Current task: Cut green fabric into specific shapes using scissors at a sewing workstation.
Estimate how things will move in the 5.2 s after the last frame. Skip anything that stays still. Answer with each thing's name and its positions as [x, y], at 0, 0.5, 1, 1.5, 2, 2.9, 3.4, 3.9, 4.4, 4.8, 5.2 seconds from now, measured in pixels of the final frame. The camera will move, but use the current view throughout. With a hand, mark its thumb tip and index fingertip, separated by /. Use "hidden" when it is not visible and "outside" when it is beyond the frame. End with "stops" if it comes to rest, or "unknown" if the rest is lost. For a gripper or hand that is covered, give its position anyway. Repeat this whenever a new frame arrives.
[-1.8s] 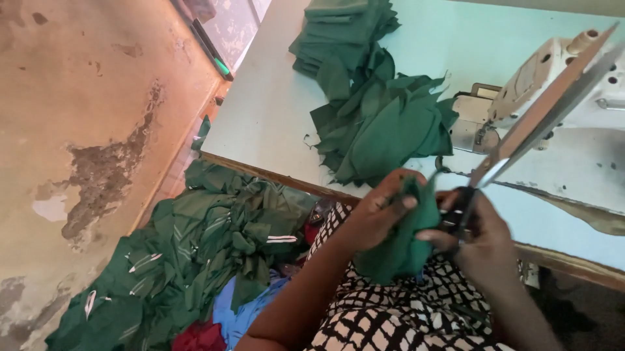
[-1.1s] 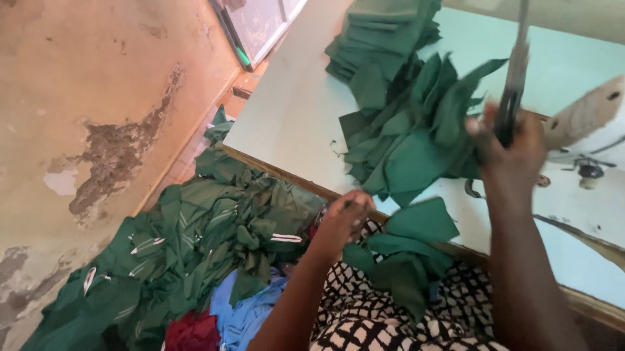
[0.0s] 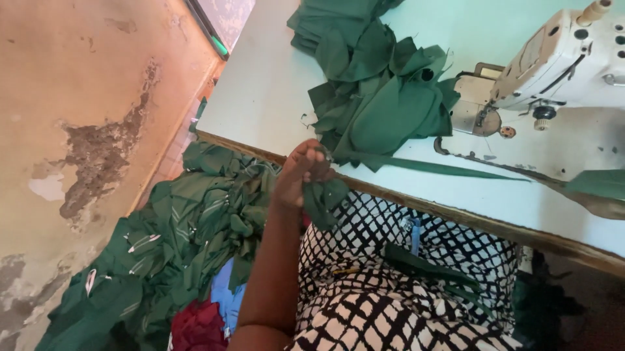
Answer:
large black-handled scissors: [606, 194] [617, 213] [430, 222] [477, 208] [571, 177] [594, 164] [590, 88] [586, 11] [418, 226] [423, 166] [468, 64]
left hand: [313, 154]/[321, 157] [434, 192]/[444, 203] [416, 153]/[416, 134] [421, 185]/[418, 192] [447, 247]/[466, 211] [364, 204]/[371, 198] [348, 192]/[355, 184] [355, 192]/[357, 196] [325, 163]/[320, 158] [334, 122]/[318, 117] [374, 15]/outside

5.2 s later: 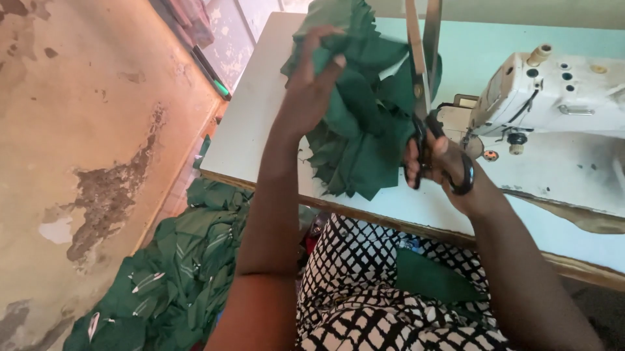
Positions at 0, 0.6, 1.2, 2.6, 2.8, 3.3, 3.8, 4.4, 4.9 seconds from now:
large black-handled scissors: [421, 98] [398, 184] [420, 149] [342, 166] [349, 165] [544, 207] [567, 203] [598, 197] [598, 197]
loose heap of green fabric pieces: [371, 132] [371, 132] [371, 132] [371, 132] [371, 132] [377, 109] [358, 104] [366, 124] [366, 124]
green fabric offcut: [432, 277] [432, 277] [432, 277] [432, 277] [432, 277] [432, 277] [432, 277] [443, 285] [492, 227]
left hand: [340, 65]/[334, 35] [310, 103]/[319, 65] [294, 102]/[305, 84] [279, 108]/[292, 89] [310, 111]/[320, 107] [400, 127]/[390, 84] [356, 122]/[347, 90] [337, 163]/[315, 152] [332, 170]/[321, 169]
right hand: [436, 150]/[413, 164] [427, 241]/[403, 243] [444, 179]/[408, 205] [378, 215]/[347, 223] [402, 220]/[357, 228] [542, 264]/[543, 258] unknown

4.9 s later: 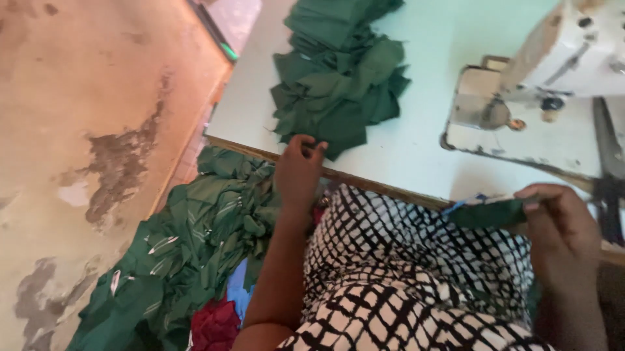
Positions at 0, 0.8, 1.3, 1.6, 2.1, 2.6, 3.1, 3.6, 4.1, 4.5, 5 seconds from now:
curved triangular green fabric piece: hidden hidden [441, 166] [419, 159] [419, 159] [419, 159] hidden hidden hidden hidden hidden
curved triangular green fabric piece: hidden hidden hidden [490, 249] [446, 233] [423, 184] [425, 179] [435, 178] [438, 176] [429, 172] [450, 175]
left hand: [323, 145]/[313, 144] [319, 126]/[321, 136] [449, 143]/[464, 144] [445, 191]/[457, 182] [432, 224]/[435, 228] [395, 190]/[393, 182] [391, 200]/[383, 194] [391, 199]/[384, 185] [387, 201]/[387, 184] [366, 182]/[373, 169] [390, 178]/[380, 181]

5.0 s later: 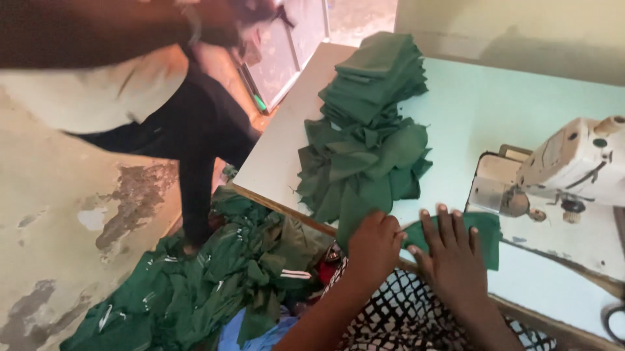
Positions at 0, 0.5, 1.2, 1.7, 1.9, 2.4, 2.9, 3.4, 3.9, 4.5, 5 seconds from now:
green fabric piece with chalk mark: hidden hidden hidden hidden hidden hidden hidden [391, 229] [483, 313] [419, 309] [433, 307]
curved triangular green fabric piece: hidden hidden [350, 242] [454, 306] [475, 305] [479, 311] [482, 324] [485, 338] outside [472, 325] [462, 305]
small pointed green fabric piece: hidden hidden hidden [366, 164] [366, 161] [430, 279] [428, 164] [438, 170] stops
left hand: [402, 235]/[393, 236] [424, 277]/[422, 237] [331, 202]/[335, 197] [369, 168]/[361, 160] [358, 162]/[363, 152] [410, 262]/[413, 268] [359, 210]/[359, 212] [375, 204]/[381, 190] [458, 302]/[453, 301] [400, 329]/[381, 323] [410, 294]/[407, 289]
right hand: [410, 250]/[422, 211] [428, 248]/[437, 214] [363, 249]/[352, 248] [445, 280]/[444, 292] [453, 294]/[457, 290] [456, 281]/[457, 278] [421, 180]/[424, 154] [444, 264]/[423, 249] [499, 309]/[497, 324] [451, 332]/[435, 307] [444, 303]/[439, 292]

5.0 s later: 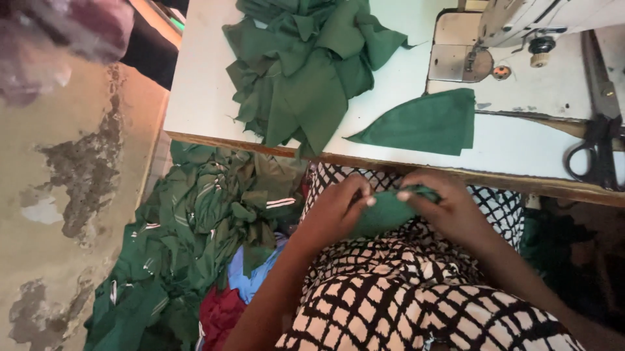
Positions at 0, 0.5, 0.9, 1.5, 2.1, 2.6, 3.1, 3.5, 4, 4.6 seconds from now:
green fabric piece with chalk mark: [386, 212] [435, 154] [424, 125] [437, 108] [432, 109] [436, 121] [436, 121] [436, 121] hidden hidden
curved triangular green fabric piece: [425, 195] [480, 188] [477, 179] [452, 182] [442, 182] outside [458, 174] [447, 167] [429, 120] [444, 113]
left hand: [371, 199]/[368, 195] [376, 159]/[377, 161] [365, 137]/[360, 141] [414, 163]/[403, 121] [410, 163]/[399, 121] [416, 164]/[410, 119] [435, 176]/[435, 178] [394, 174]/[397, 170] [371, 140]/[367, 144] [414, 167]/[411, 131]
right hand: [407, 198]/[401, 189] [492, 131]/[497, 134] [468, 108]/[480, 106] [418, 135]/[425, 125] [410, 135]/[406, 117] outside [474, 153]/[459, 138] [477, 151]/[478, 153] [468, 106]/[476, 98] [406, 160]/[415, 123]

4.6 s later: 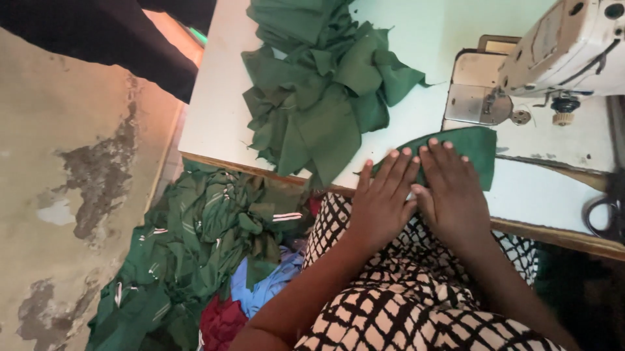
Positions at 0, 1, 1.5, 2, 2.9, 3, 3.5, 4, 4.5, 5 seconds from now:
large black-handled scissors: [615, 180] [615, 180] [615, 180] [615, 180] [487, 264] [489, 258] outside outside stops
curved triangular green fabric piece: [454, 156] [476, 193] stops
green fabric piece: hidden [351, 171] [373, 209] [430, 197] [407, 205] [407, 208] [365, 223] [359, 210] [407, 220] [427, 228]
folded green fabric piece: hidden [316, 135] [442, 182] [550, 146] [489, 151] [489, 151] [489, 151] [479, 152] [612, 164] [612, 164]
left hand: [421, 194]/[419, 158] [348, 163]/[354, 157] [359, 179]/[364, 175] [419, 213]/[419, 195] [409, 185]/[417, 210] [412, 189]/[418, 212] [387, 228]/[383, 242] [388, 208]/[396, 210] [426, 214]/[442, 211] [409, 222]/[414, 219]
right hand: [413, 187]/[423, 150] [406, 197]/[421, 144] [475, 187]/[472, 175] [583, 159]/[591, 141] [505, 321]/[473, 312] [497, 304]/[471, 304] [587, 233]/[601, 237] [524, 146]/[525, 139] [416, 243]/[413, 220] [443, 216]/[429, 204]

